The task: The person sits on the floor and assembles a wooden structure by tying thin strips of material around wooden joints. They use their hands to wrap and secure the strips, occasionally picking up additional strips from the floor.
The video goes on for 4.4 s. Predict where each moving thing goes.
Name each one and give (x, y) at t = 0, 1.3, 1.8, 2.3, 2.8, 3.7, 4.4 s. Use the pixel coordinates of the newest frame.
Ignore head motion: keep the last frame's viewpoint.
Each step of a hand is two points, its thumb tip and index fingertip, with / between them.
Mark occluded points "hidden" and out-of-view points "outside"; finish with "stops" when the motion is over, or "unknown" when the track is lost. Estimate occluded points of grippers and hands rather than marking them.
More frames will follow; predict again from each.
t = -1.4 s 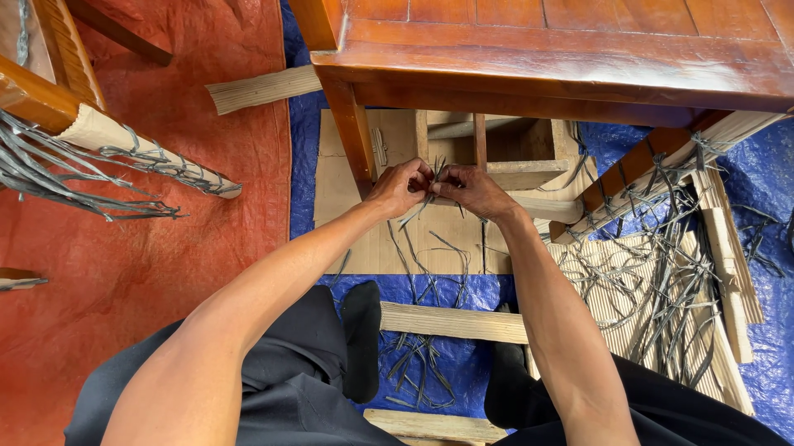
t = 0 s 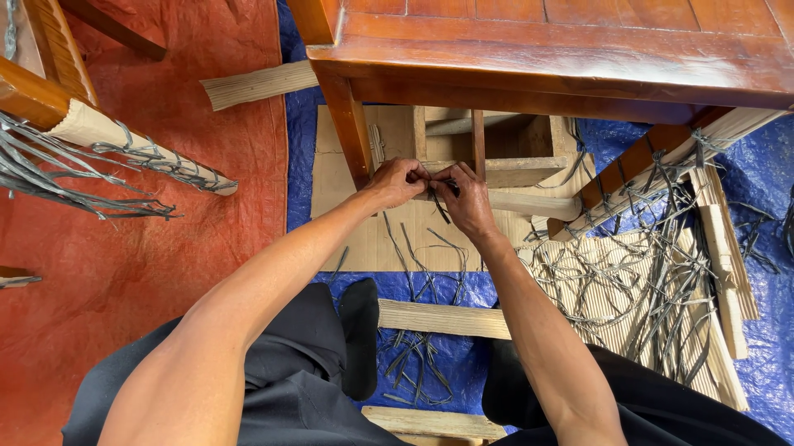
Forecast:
long corrugated cardboard strip: (454, 321) (454, 321) (454, 321) (454, 321) (468, 337) (450, 280) (450, 280)
thin grey tying strip: (432, 187) (430, 198) (429, 196) (432, 205) stops
thin grey tying strip: (413, 253) (413, 253) (413, 253) (413, 253) (413, 253) (427, 259) (439, 244)
left hand: (425, 186)/(426, 181) (418, 175)/(413, 169) (415, 177)/(418, 167) (394, 289)/(396, 274) (414, 327)/(413, 306) (420, 248)/(423, 255) (438, 220)/(441, 224)
right hand: (432, 183)/(437, 179) (439, 216)/(440, 212) (436, 252)/(441, 250) (459, 291)/(462, 290) (449, 285)/(452, 285) (436, 256)/(436, 250) (446, 263)/(447, 264)

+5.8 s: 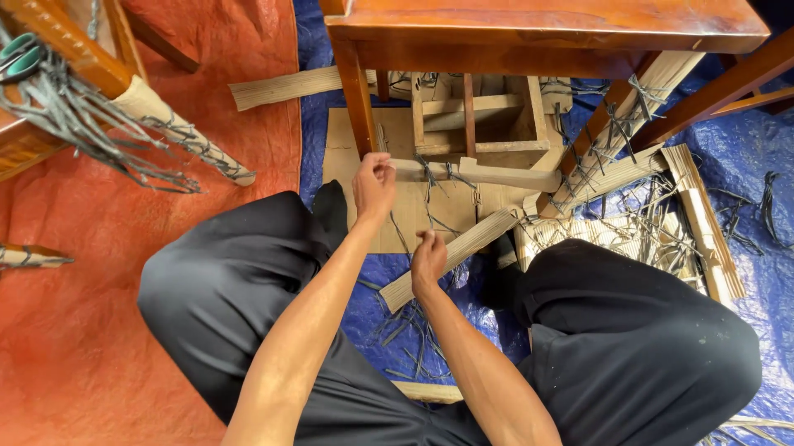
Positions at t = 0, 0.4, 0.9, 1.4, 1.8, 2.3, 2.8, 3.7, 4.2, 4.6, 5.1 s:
thin grey tying strip: (396, 223) (395, 209) (400, 196) (392, 184) (406, 159) (407, 161) (411, 180) (404, 184) (396, 183) (395, 181) (397, 175)
left hand: (392, 165)/(388, 158) (402, 170)/(401, 152) (409, 162)/(408, 163) (394, 167)/(393, 162) (405, 182)/(404, 168) (405, 169)/(404, 164) (410, 163)/(404, 160) (405, 195)/(403, 198) (395, 186)/(394, 190) (388, 206)/(388, 210) (392, 194)/(392, 199)
right hand: (427, 232)/(417, 237) (408, 215)/(400, 213) (403, 189)/(403, 200) (398, 197)/(397, 203) (407, 135)/(408, 150) (446, 141)/(433, 152) (412, 194)/(415, 189) (395, 222)/(398, 215) (407, 188)/(397, 177) (408, 153)/(406, 153) (401, 156)/(400, 154)

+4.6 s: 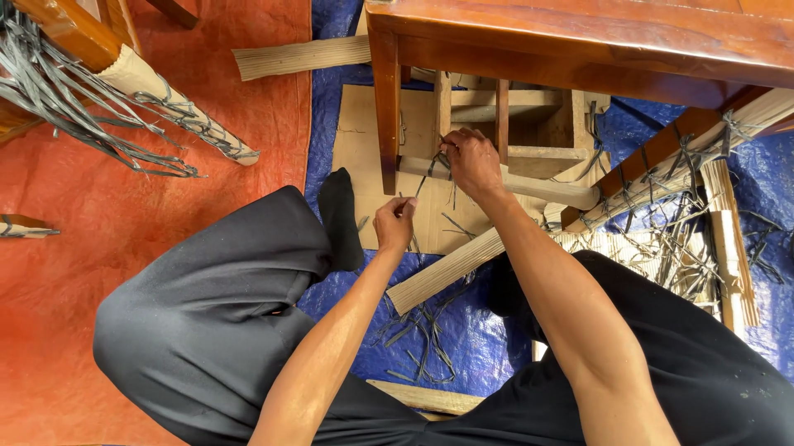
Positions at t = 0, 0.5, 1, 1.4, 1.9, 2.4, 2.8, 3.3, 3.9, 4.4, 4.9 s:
thin grey tying strip: (427, 175) (432, 171) (421, 163) (431, 158) stops
left hand: (413, 199)/(412, 203) (423, 191)/(421, 196) (422, 150)/(418, 156) (441, 171)/(426, 153) (411, 162)/(411, 165) (425, 168)/(424, 173) (430, 162)/(429, 178) (411, 179)/(413, 182) (409, 177)/(409, 182) (413, 181)/(413, 187) (422, 175)/(420, 182)
right hand: (447, 145)/(444, 145) (438, 148)/(437, 145) (430, 165)/(428, 165) (434, 159)/(436, 168) (433, 161)/(437, 167) (437, 169)/(432, 165) (439, 170)/(438, 167) (450, 149)/(454, 148) (440, 154)/(443, 152) (446, 151)/(449, 150) (434, 156)/(437, 152)

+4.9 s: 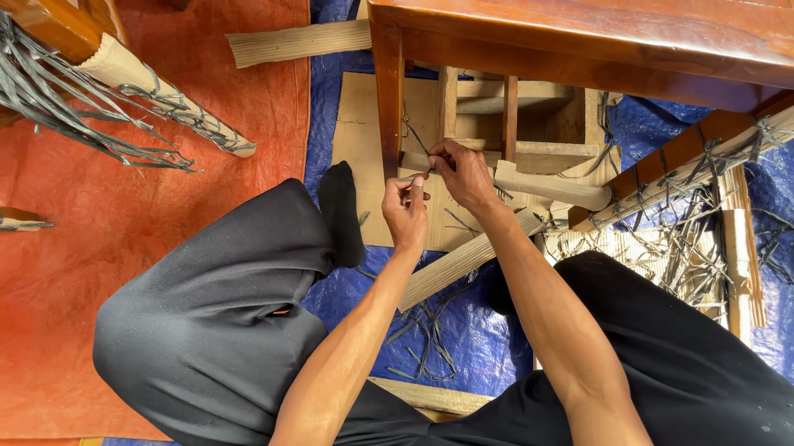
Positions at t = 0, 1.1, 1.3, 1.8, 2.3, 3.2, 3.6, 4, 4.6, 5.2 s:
left hand: (420, 178)/(418, 185) (418, 168)/(420, 149) (422, 170)/(422, 146) (425, 166)/(417, 150) (421, 163)/(423, 137) (414, 158)/(413, 152) (413, 156)/(411, 150) (416, 154)/(416, 151) (421, 149)/(419, 145) (419, 147)/(419, 144)
right hand: (432, 158)/(435, 154) (427, 165)/(429, 163) (427, 167)/(428, 162) (428, 163)/(429, 154) (430, 159)/(439, 155) (431, 177)/(437, 172) (432, 189)/(434, 183) stops

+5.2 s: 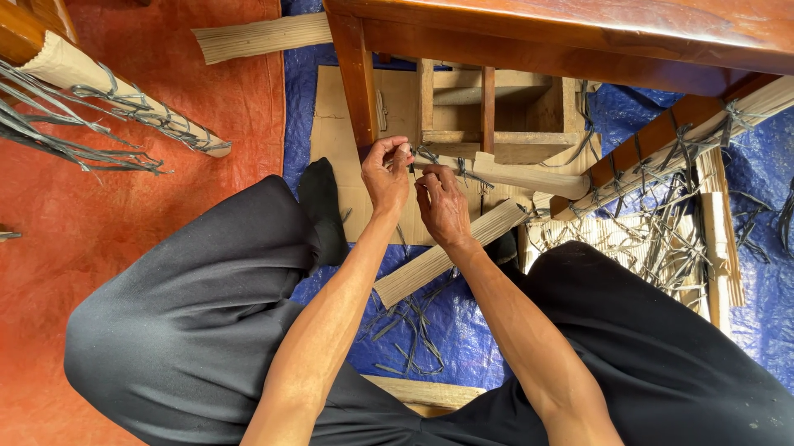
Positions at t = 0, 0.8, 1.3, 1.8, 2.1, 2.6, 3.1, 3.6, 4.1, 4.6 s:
long corrugated cardboard strip: (448, 253) (448, 253) (470, 262) (468, 264) (457, 257) (456, 256) (454, 258) (448, 266) stops
thin grey tying strip: (402, 239) (402, 239) (402, 239) (402, 239) (402, 239) (414, 238) (415, 240) (427, 237) (462, 240) (454, 243)
left hand: (405, 143)/(405, 140) (393, 235)/(385, 223) (422, 257)/(418, 243) (424, 265)/(414, 247) (423, 264)/(415, 247) (422, 259)/(411, 244) (420, 251)/(409, 240) (417, 223)/(413, 218) (444, 216)/(443, 212) (431, 224)/(432, 220)
right hand: (420, 189)/(421, 182) (447, 243)/(448, 240) (457, 258)/(454, 246) (475, 252)/(484, 237) (478, 248)/(487, 235) (461, 253)/(465, 248) (464, 254)/(463, 253) (455, 260)/(454, 260) (464, 240)/(465, 240) (464, 248)/(465, 246)

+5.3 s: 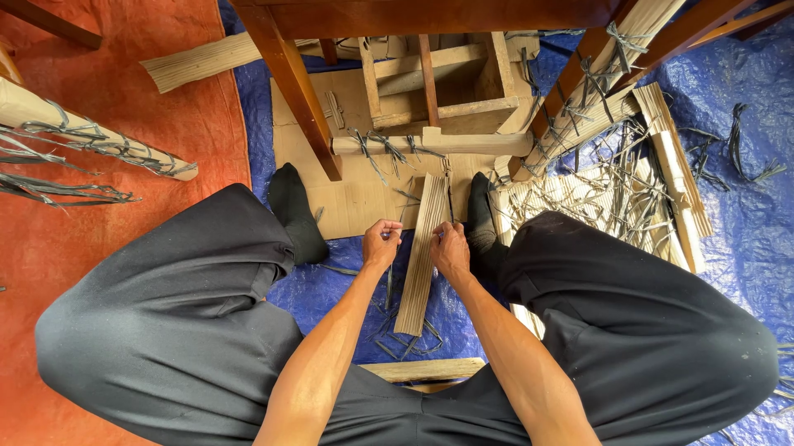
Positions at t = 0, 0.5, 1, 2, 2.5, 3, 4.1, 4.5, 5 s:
long corrugated cardboard strip: (423, 253) (423, 254) (424, 254) (419, 252) (413, 285) stops
thin grey tying strip: (396, 233) (391, 240) (396, 247) (397, 264) (409, 271) (383, 299) (384, 304) stops
bunch of grey tying strips: hidden hidden hidden (553, 216) (553, 216) (553, 216) (524, 289) (608, 301) (676, 280)
left hand: (398, 229)/(399, 226) (391, 244)/(394, 240) (401, 253)/(399, 245) (403, 264)/(401, 259) (415, 262)/(412, 256) (388, 301)/(385, 290) (386, 310)/(383, 302) stops
right hand: (436, 236)/(437, 232) (434, 242)/(437, 237) (434, 243)/(436, 238) (421, 240)/(423, 232) (479, 388)/(483, 367) outside (529, 292)/(533, 301) (624, 296)/(613, 299) (712, 277)/(695, 276)

